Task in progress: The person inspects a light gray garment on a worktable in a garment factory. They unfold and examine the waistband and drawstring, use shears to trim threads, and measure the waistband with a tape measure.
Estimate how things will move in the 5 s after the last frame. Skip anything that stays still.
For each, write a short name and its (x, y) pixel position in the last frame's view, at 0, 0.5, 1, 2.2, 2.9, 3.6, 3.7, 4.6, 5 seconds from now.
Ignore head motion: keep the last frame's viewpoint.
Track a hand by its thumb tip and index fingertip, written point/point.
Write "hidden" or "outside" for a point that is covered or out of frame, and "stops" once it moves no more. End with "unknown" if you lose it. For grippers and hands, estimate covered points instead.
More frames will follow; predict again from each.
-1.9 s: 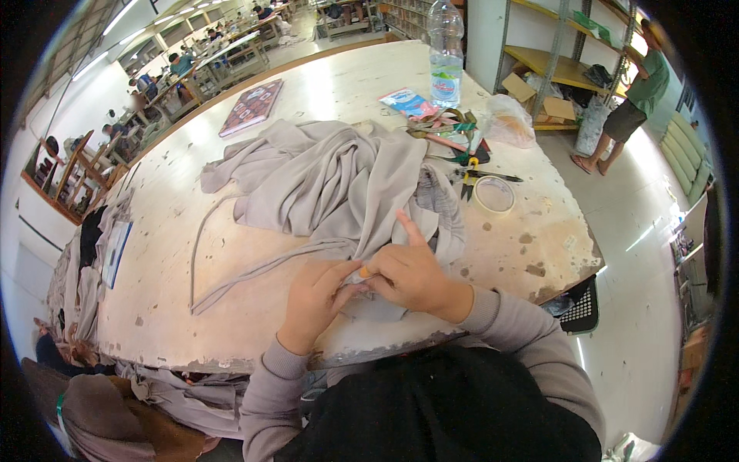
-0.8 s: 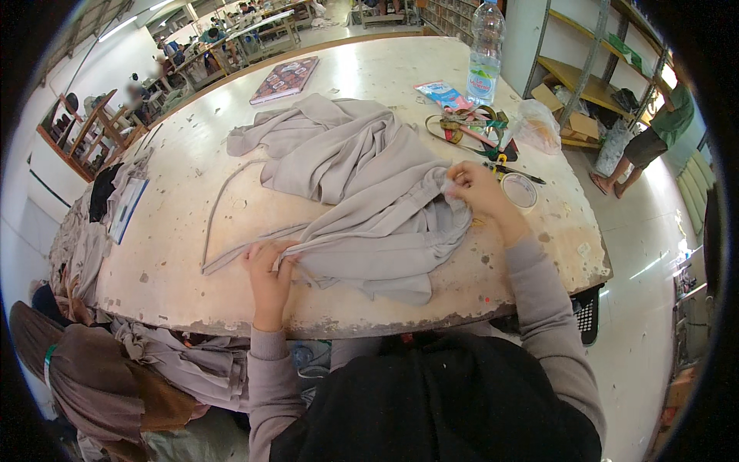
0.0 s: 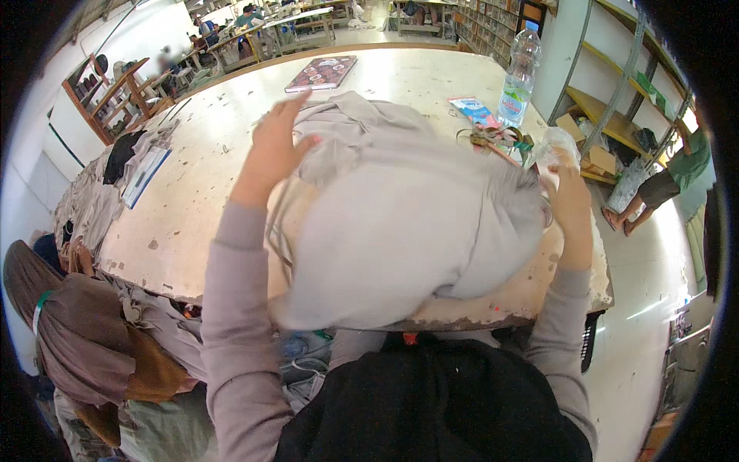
light gray garment with drawstrings: (404, 225) (402, 235) (394, 208) (405, 201) (424, 200) (420, 186) (411, 176) (426, 169) (440, 233)
left hand: (314, 136)/(311, 99) (325, 233)/(324, 222) (314, 261)/(311, 247) (300, 265)/(292, 259) (415, 295)/(419, 280) (387, 198)/(385, 185) (399, 203)/(395, 200) (287, 97)/(284, 78) (342, 190)/(338, 185)
right hand: (540, 170)/(546, 160) (480, 211)/(479, 188) (420, 174)/(414, 162) (461, 259)/(459, 240) (442, 263)/(430, 240) (413, 200)/(412, 175) (406, 209)/(407, 190) (583, 192)/(567, 170) (566, 167)/(557, 168)

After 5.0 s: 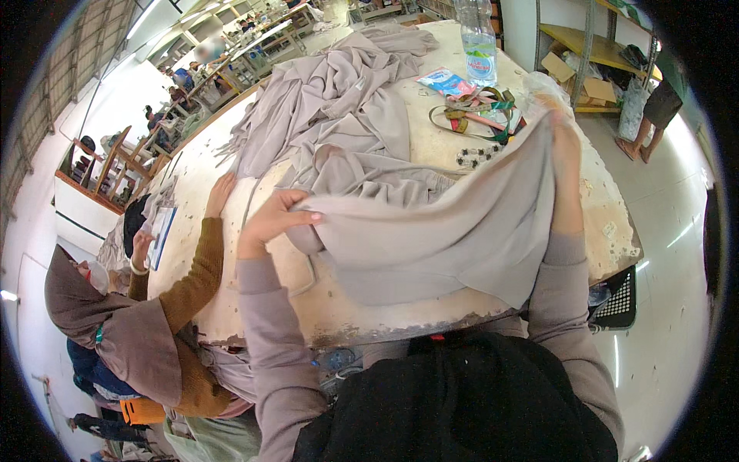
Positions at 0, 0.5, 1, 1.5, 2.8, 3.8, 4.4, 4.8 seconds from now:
light gray garment with drawstrings: (427, 231) (403, 226) (417, 226) (418, 200) (407, 204) (389, 225) (396, 226) (385, 225)
left hand: (318, 217)/(315, 211) (391, 219)/(386, 220) (361, 219)/(361, 207) (304, 165)/(294, 154) (255, 168)/(256, 158) (360, 231)/(362, 230) (367, 218)/(371, 221) (347, 210)/(355, 216)
right hand: (551, 116)/(544, 119) (425, 212)/(419, 197) (490, 154)/(500, 142) (480, 150)/(475, 151) (513, 134)/(518, 137) (443, 204)/(445, 213) (442, 191)/(432, 169) (424, 214)/(431, 212)

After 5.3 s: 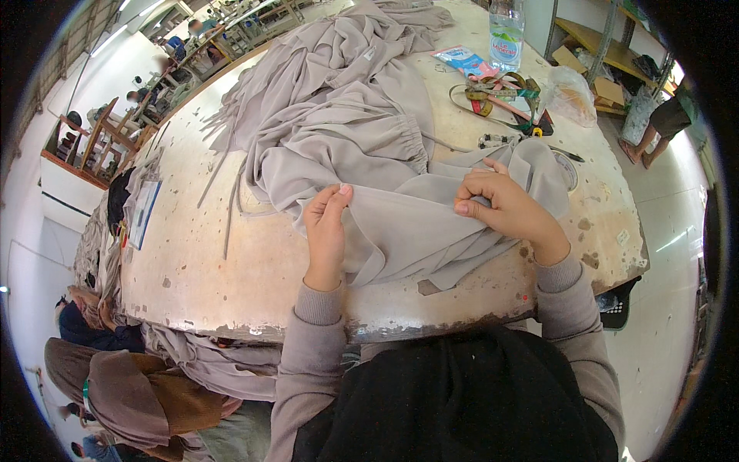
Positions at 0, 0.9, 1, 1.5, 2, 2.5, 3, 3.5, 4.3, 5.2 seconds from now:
light gray garment with drawstrings: (404, 214) (424, 205) (424, 205) (433, 207) (418, 205) (422, 212) (428, 209) (413, 207) (405, 196) (399, 193)
left hand: (344, 188)/(353, 196) (408, 234)/(412, 237) (392, 233)/(397, 236) (378, 210)/(374, 195) (324, 200)/(329, 201) (386, 218)/(382, 204) (394, 236)/(395, 221) (398, 217)/(401, 213) (279, 179)/(271, 172) (401, 220)/(400, 221)
right hand: (460, 212)/(467, 211) (494, 156)/(493, 161) (522, 141)/(519, 142) (590, 127)/(583, 126) (609, 130)/(600, 125) (576, 119)/(570, 120) (579, 119)/(573, 120) (447, 201)/(450, 176) (600, 141)/(589, 138) (435, 206)/(429, 184)

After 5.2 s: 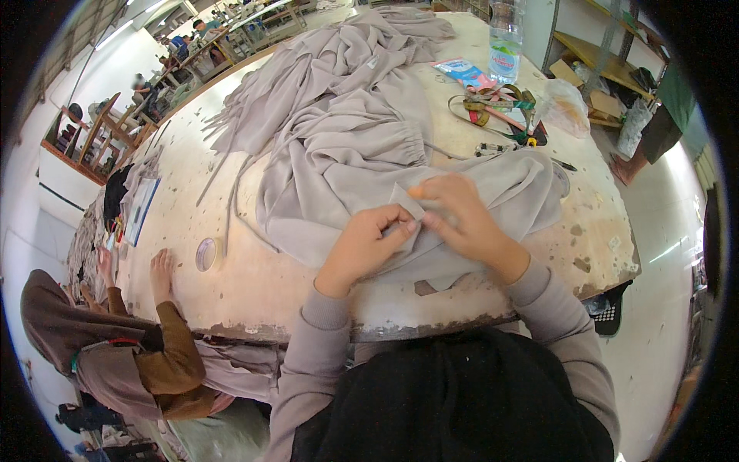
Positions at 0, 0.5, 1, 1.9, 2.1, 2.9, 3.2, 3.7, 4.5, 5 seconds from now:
light gray garment with drawstrings: (398, 196) (393, 216) (410, 217) (423, 212) (420, 207) (401, 216) (403, 213) (403, 203) (394, 197) (397, 197)
yellow-handled thread snips: (531, 141) (531, 141) (531, 141) (531, 141) (532, 140) (540, 117) (517, 136) (450, 183) (434, 210) (450, 210)
left hand: (399, 223)/(398, 224) (326, 208)/(316, 197) (394, 204)/(389, 192) (383, 207)/(382, 209) (384, 204)/(388, 205) (388, 202)/(392, 201) (375, 197)/(392, 201) (391, 208)/(406, 208) (390, 211)/(414, 213) (401, 217)/(419, 220)
right hand: (433, 209)/(428, 188) (441, 206)/(437, 196) (440, 207)/(437, 196) (527, 134)/(537, 135) (525, 146)/(536, 136) (545, 122)/(545, 117) (509, 140)/(505, 120) (443, 199)/(454, 190) (424, 223)/(447, 208) (427, 214)/(434, 210)

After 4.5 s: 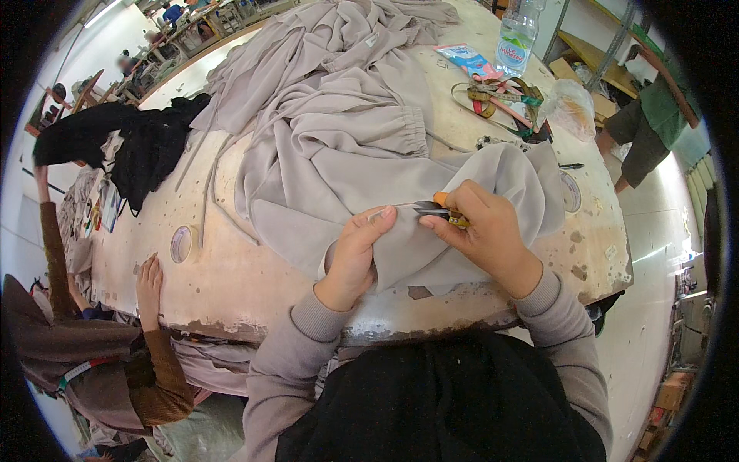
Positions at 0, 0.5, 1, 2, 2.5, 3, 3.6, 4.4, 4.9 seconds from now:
yellow-handled thread snips: (441, 211) (460, 213) (467, 168) (465, 185) (475, 185) (443, 225) (456, 225) (487, 187) (456, 216)
left hand: (388, 207)/(414, 210) (400, 215)/(419, 219) (400, 213)/(413, 213) (397, 214)/(412, 209) (412, 223)/(426, 227) (397, 211)/(414, 205) (415, 222)/(428, 215) (406, 219)/(426, 219) (396, 217)/(413, 220)
right hand: (426, 223)/(452, 208) (431, 215)/(437, 209) (458, 178)/(459, 167) (447, 191)/(447, 195) (450, 175)/(447, 181) (413, 224)/(411, 228) (428, 220)/(431, 206) (473, 174)/(458, 168) (441, 230)/(457, 213)

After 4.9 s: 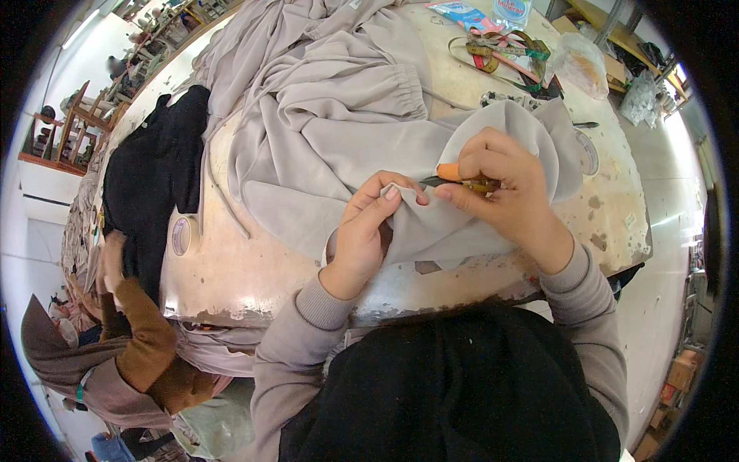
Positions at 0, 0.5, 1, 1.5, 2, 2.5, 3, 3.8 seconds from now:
yellow-handled thread snips: (460, 182) (450, 194) (469, 189) (475, 168) (456, 192) (453, 192) (451, 195) (492, 158)
left hand: (392, 187)/(412, 189) (390, 190)/(409, 189) (392, 190)/(412, 191) (406, 194)/(429, 204) (384, 186)/(406, 183) (390, 190)/(410, 185) (394, 191)/(413, 189) (392, 187)/(407, 191)
right hand: (445, 199)/(462, 178) (439, 211)/(458, 191) (436, 203)/(452, 184) (434, 187)/(429, 181) (443, 205)/(459, 188) (440, 208)/(449, 187) (438, 210)/(449, 189) (449, 177)/(452, 166)

